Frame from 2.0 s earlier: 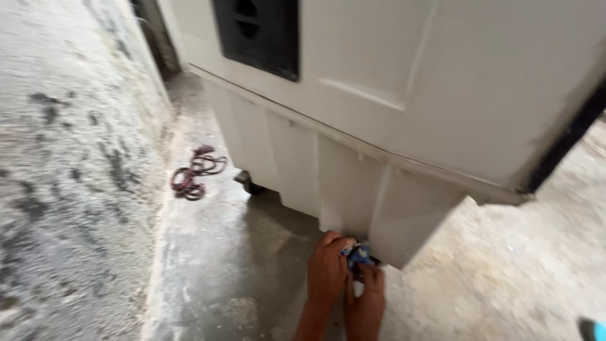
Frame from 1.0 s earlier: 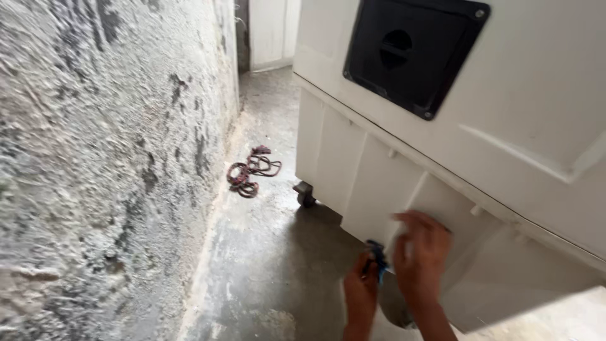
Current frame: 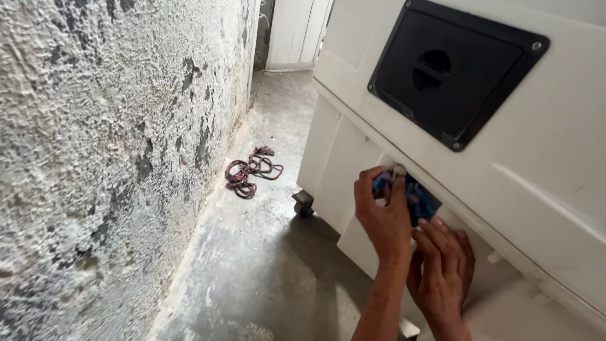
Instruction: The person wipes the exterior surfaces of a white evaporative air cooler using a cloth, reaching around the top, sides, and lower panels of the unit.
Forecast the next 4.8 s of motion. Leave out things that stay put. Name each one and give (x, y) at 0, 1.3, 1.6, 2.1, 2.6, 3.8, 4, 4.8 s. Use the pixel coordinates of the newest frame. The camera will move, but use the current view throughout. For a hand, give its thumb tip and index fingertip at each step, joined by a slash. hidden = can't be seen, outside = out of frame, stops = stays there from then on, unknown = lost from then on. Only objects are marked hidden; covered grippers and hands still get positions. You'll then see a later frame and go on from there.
blue patterned cloth: (409, 196) (356, 208) (367, 140) (335, 164) (334, 209) (398, 192) (546, 139) outside
left hand: (390, 184)/(384, 181) (360, 205)/(354, 193) (378, 139)/(371, 133) (341, 152)/(335, 154) (334, 200)/(320, 198) (379, 171)/(366, 165) (531, 131)/(452, 96) outside
right hand: (423, 245)/(413, 228) (422, 158)/(409, 104) (408, 173)/(406, 155) (399, 197)/(393, 179) (397, 203)/(388, 181) (420, 215)/(419, 174) (575, 125)/(563, 102) outside

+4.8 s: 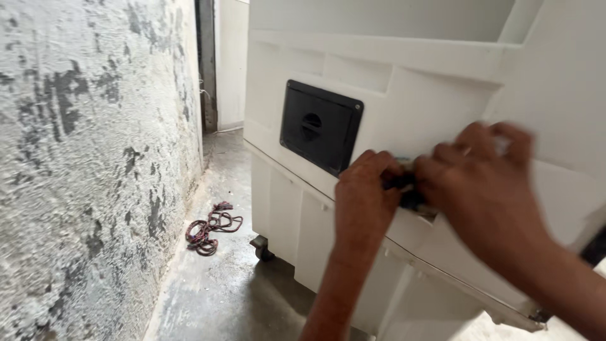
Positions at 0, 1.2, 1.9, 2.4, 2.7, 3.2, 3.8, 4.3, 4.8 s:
blue patterned cloth: (405, 188) (295, 164) (261, 107) (232, 151) (259, 171) (254, 178) (250, 210) (272, 280) (219, 114)
left hand: (392, 186)/(395, 171) (279, 158)/(285, 152) (266, 113)/(263, 104) (226, 143)/(224, 145) (256, 178)/(257, 169) (257, 182)/(256, 174) (247, 204)/(250, 204) (280, 281)/(279, 271) (199, 109)/(208, 103)
right hand: (428, 182)/(430, 179) (323, 171)/(321, 146) (288, 139)/(298, 120) (283, 154)/(292, 127) (280, 171)/(284, 133) (276, 167)/(279, 134) (272, 181)/(272, 146) (275, 178)/(269, 141) (231, 102)/(235, 76)

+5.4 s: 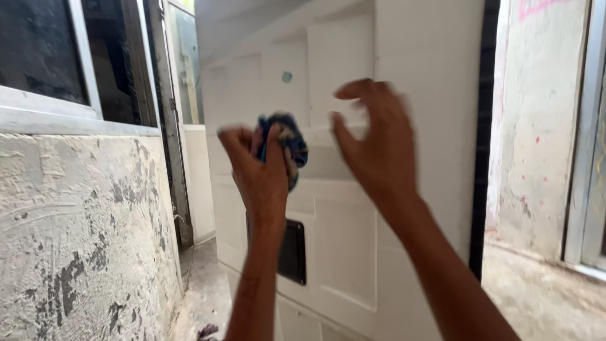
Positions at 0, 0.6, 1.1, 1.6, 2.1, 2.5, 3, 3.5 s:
blue patterned cloth: (282, 149) (305, 159) (355, 181) (373, 195) (289, 141) (357, 112) (261, 126) (353, 64)
left hand: (275, 130)/(258, 137) (304, 151)/(302, 151) (355, 180)/(345, 169) (370, 193)/(367, 180) (295, 133)/(287, 131) (347, 121)/(358, 102) (260, 123)/(258, 115) (357, 44)/(340, 44)
right hand: (338, 119)/(344, 101) (403, 121)/(400, 112) (370, 147)/(365, 130) (383, 130)/(380, 113) (395, 121)/(391, 108) (399, 117)/(396, 110) (405, 99)/(463, 43) (418, 87)/(448, 83)

